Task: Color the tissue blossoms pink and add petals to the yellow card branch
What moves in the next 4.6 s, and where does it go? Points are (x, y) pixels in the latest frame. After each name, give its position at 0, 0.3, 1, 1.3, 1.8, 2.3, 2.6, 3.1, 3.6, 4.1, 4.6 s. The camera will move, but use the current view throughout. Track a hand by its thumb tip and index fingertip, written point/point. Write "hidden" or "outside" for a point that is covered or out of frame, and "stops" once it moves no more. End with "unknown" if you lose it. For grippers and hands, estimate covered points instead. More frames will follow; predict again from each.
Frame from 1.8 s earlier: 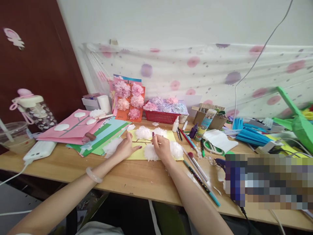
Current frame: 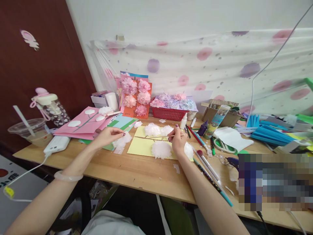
small white tissue square: (126, 135) (142, 136) (146, 138) (145, 137) (146, 137) (145, 139) stops
left hand: (126, 136)/(126, 136) (142, 137)/(142, 135) (148, 139)/(147, 135) (145, 137)/(147, 134) (145, 140)/(146, 136) (145, 140)/(146, 137) (145, 141)/(146, 137) (146, 140)/(145, 136) (147, 138)/(146, 137) (148, 141)/(147, 136) (148, 142)/(148, 136)
right hand: (176, 125)/(169, 136) (178, 125)/(170, 135) (177, 125)/(170, 135) (177, 125)/(170, 134) (180, 126)/(172, 134) (178, 125)/(171, 134) (175, 126)/(169, 135) (180, 125)/(174, 133) (175, 126)/(169, 135) (178, 125)/(172, 134) (180, 125)/(174, 132)

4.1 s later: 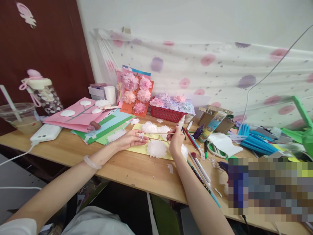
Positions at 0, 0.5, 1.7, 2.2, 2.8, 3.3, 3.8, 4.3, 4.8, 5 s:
thin wooden stick: (159, 133) (160, 131) (158, 134) (161, 134) (163, 134) (163, 135) (162, 134) (157, 136) (152, 138) (151, 137)
left hand: (144, 139)/(144, 134) (144, 139)/(145, 134) (141, 133)/(140, 129) (147, 134)/(148, 136) (147, 135)/(149, 137) (146, 135)/(147, 137) (147, 135)/(146, 136) (145, 137)/(140, 130) stops
right hand: (176, 126)/(169, 133) (178, 126)/(171, 132) (177, 126)/(168, 134) (174, 125)/(165, 134) (175, 126)/(165, 134) (174, 126)/(164, 135) (171, 126)/(163, 136) (166, 129)/(160, 138) (161, 131)/(158, 140) (160, 131)/(157, 140)

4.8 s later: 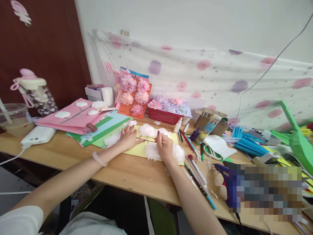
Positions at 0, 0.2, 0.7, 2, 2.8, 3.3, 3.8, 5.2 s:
thin wooden stick: (150, 140) (149, 140) (152, 140) (157, 137) stops
small white tissue square: hidden hidden hidden hidden hidden hidden (120, 134) (116, 125)
left hand: (144, 140)/(138, 133) (144, 139)/(137, 134) (144, 139)/(137, 134) (120, 133)/(122, 131) (119, 134)/(123, 125) (120, 140)/(126, 128) (118, 138)/(123, 125) (116, 126)/(115, 120)
right hand: (159, 133)/(155, 142) (158, 134)/(155, 143) (161, 132)/(156, 142) (167, 130)/(161, 140) (166, 130)/(161, 140) (166, 130)/(161, 140) (166, 130)/(161, 140) (172, 128)/(165, 138)

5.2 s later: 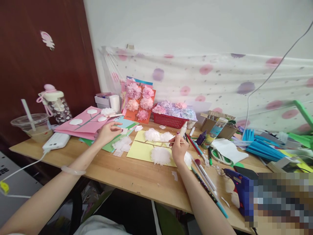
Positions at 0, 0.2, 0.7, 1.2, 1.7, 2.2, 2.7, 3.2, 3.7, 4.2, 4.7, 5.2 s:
thin wooden stick: (162, 142) (164, 138) (163, 139) (162, 139) (163, 141) (162, 141) (161, 141) (164, 142) (165, 142) (164, 142) (157, 146) (150, 145)
small white tissue square: (124, 131) (136, 131) (140, 134) (146, 139) (147, 141) (146, 141) (145, 139) hidden hidden hidden hidden hidden
left hand: (124, 131)/(122, 126) (135, 132)/(134, 126) (147, 139)/(145, 132) (147, 137)/(146, 133) (149, 144)/(146, 132) (147, 143)/(145, 133) (146, 140)/(143, 130) (151, 142)/(157, 135) (149, 142)/(156, 134) (150, 142)/(156, 134) (150, 147)/(145, 136) (150, 147)/(146, 137)
right hand: (178, 133)/(170, 142) (180, 133)/(172, 140) (180, 134)/(174, 139) (178, 132)/(172, 140) (178, 133)/(173, 140) (179, 133)/(174, 140) (174, 135)/(167, 144) (176, 134)/(168, 144) (173, 134)/(166, 144) (170, 135)/(165, 145) (164, 140)/(162, 149) (153, 148)/(156, 155)

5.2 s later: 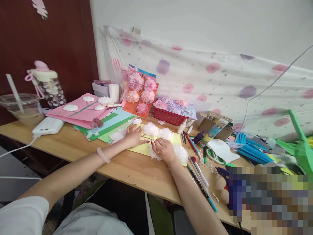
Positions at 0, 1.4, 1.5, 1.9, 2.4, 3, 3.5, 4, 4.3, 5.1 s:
yellow card with branch and white tissue blossoms: (156, 143) (156, 143) (156, 143) (156, 143) (155, 142) (153, 153) (154, 145) (155, 150) (152, 149) (155, 146)
thin wooden stick: (149, 139) (164, 134) (165, 134) (165, 135) (168, 135) (169, 129) (161, 116) (173, 116) (193, 131) (193, 142)
left hand: (147, 140)/(144, 131) (147, 140)/(151, 132) (147, 140)/(152, 135) (147, 141)/(149, 131) (149, 140)/(149, 121) (143, 142)/(145, 130) (137, 143)/(147, 138) (146, 150)/(154, 139) (143, 149)/(145, 140) (137, 152)/(143, 139)
right hand: (152, 142)/(154, 149) (181, 129)/(170, 136) (181, 129)/(171, 136) (179, 129)/(169, 137) (184, 130)/(173, 137) (188, 132)/(178, 138) (165, 135)/(162, 131) (176, 130)/(173, 130) (188, 151)/(184, 149) (182, 159)/(179, 156)

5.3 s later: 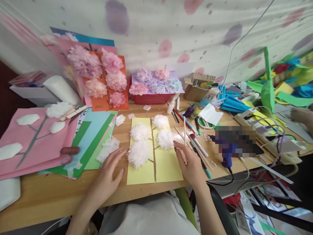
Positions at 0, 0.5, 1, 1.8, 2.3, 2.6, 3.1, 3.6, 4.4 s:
thin wooden stick: (185, 133) (166, 142) (159, 135) (128, 141) (114, 142) (113, 143) (114, 139) stops
makeup brush with white handle and red bristles: (199, 145) (199, 145) (199, 145) (199, 145) (199, 145) (199, 145) (198, 136) (184, 142) (203, 136)
left hand: (121, 165)/(127, 150) (107, 156)/(113, 145) (112, 150)/(108, 139) (131, 144)/(135, 151) (115, 149)/(113, 148) (112, 149)/(114, 143) (139, 161)/(135, 146) (142, 158)/(140, 147) (134, 157)/(136, 145)
right hand: (177, 151)/(172, 146) (164, 157)/(158, 156) (161, 151)/(155, 147) (129, 174)/(126, 163) (206, 147)/(202, 144) (200, 142)/(197, 142) (201, 141)/(200, 144) (182, 139)/(183, 143) (258, 120)/(253, 113)

